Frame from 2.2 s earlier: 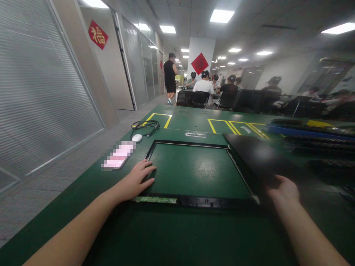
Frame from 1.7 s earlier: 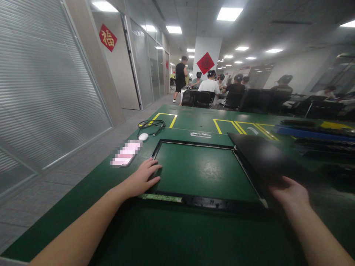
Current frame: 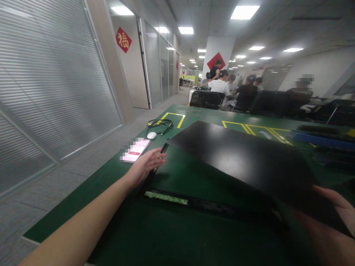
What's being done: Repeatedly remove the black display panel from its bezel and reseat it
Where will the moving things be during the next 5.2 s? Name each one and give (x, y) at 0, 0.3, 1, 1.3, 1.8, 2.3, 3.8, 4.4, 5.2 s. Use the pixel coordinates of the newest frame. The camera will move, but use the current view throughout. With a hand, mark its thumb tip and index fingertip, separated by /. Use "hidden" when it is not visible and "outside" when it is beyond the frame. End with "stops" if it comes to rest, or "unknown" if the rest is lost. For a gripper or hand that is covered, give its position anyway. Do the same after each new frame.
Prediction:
black display panel: (244, 159) (225, 167) (194, 158) (193, 159) (198, 163) (199, 164) (202, 166) stops
left hand: (154, 149)/(162, 150) (154, 153)/(167, 151) (142, 148)/(150, 139) (148, 151)/(156, 141) (155, 155)/(162, 144) (159, 157)/(164, 147) (164, 160)/(167, 151) (164, 161)/(169, 152) (164, 162)/(167, 154)

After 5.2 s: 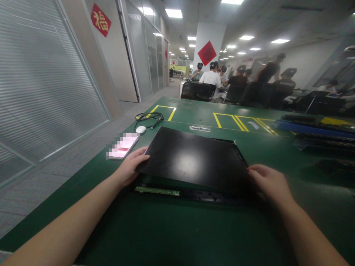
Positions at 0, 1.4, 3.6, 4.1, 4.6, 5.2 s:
left hand: (153, 156)/(157, 148) (154, 157)/(154, 146) (147, 160)/(154, 160) (148, 160)/(153, 160) (147, 161)/(154, 158) (151, 183)/(160, 167)

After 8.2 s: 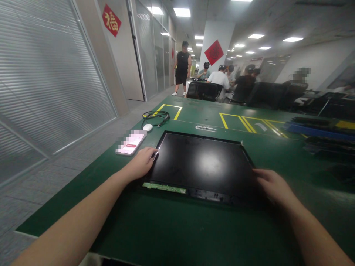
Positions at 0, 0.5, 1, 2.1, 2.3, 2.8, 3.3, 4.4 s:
left hand: (154, 158)/(159, 153) (153, 158)/(158, 151) (153, 158)/(158, 151) (152, 158)/(161, 150) (152, 158)/(156, 149) (153, 154)/(160, 150) (153, 151)/(156, 145) (158, 152)/(161, 151)

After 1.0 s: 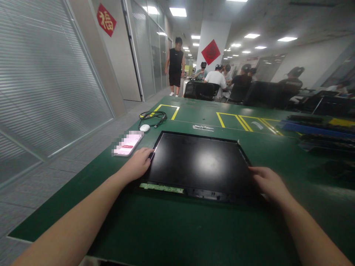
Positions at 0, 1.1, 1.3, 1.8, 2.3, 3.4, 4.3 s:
left hand: (150, 158)/(156, 152) (150, 159)/(158, 150) (149, 159)/(153, 150) (151, 155)/(157, 151) (150, 152)/(153, 145) (155, 152)/(158, 151) (158, 153)/(160, 143)

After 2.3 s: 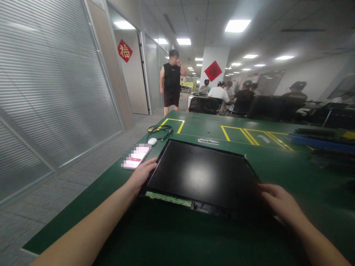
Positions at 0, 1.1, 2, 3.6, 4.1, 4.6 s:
black display panel: (206, 171) (206, 173) (206, 170) (304, 176) (295, 174) (287, 171)
left hand: (158, 166)/(161, 159) (163, 167)/(166, 166) (167, 168)/(168, 158) (169, 172)/(170, 165) (171, 180)/(174, 174) (170, 181)/(174, 176)
right hand: (264, 192)/(258, 187) (262, 191)/(258, 187) (261, 189)/(259, 180) (323, 192)/(331, 193) unknown

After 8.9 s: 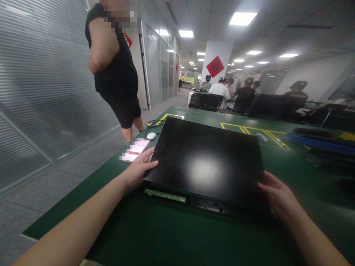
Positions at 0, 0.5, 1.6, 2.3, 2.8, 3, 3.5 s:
left hand: (161, 162)/(163, 147) (163, 167)/(163, 154) (164, 170)/(163, 157) stops

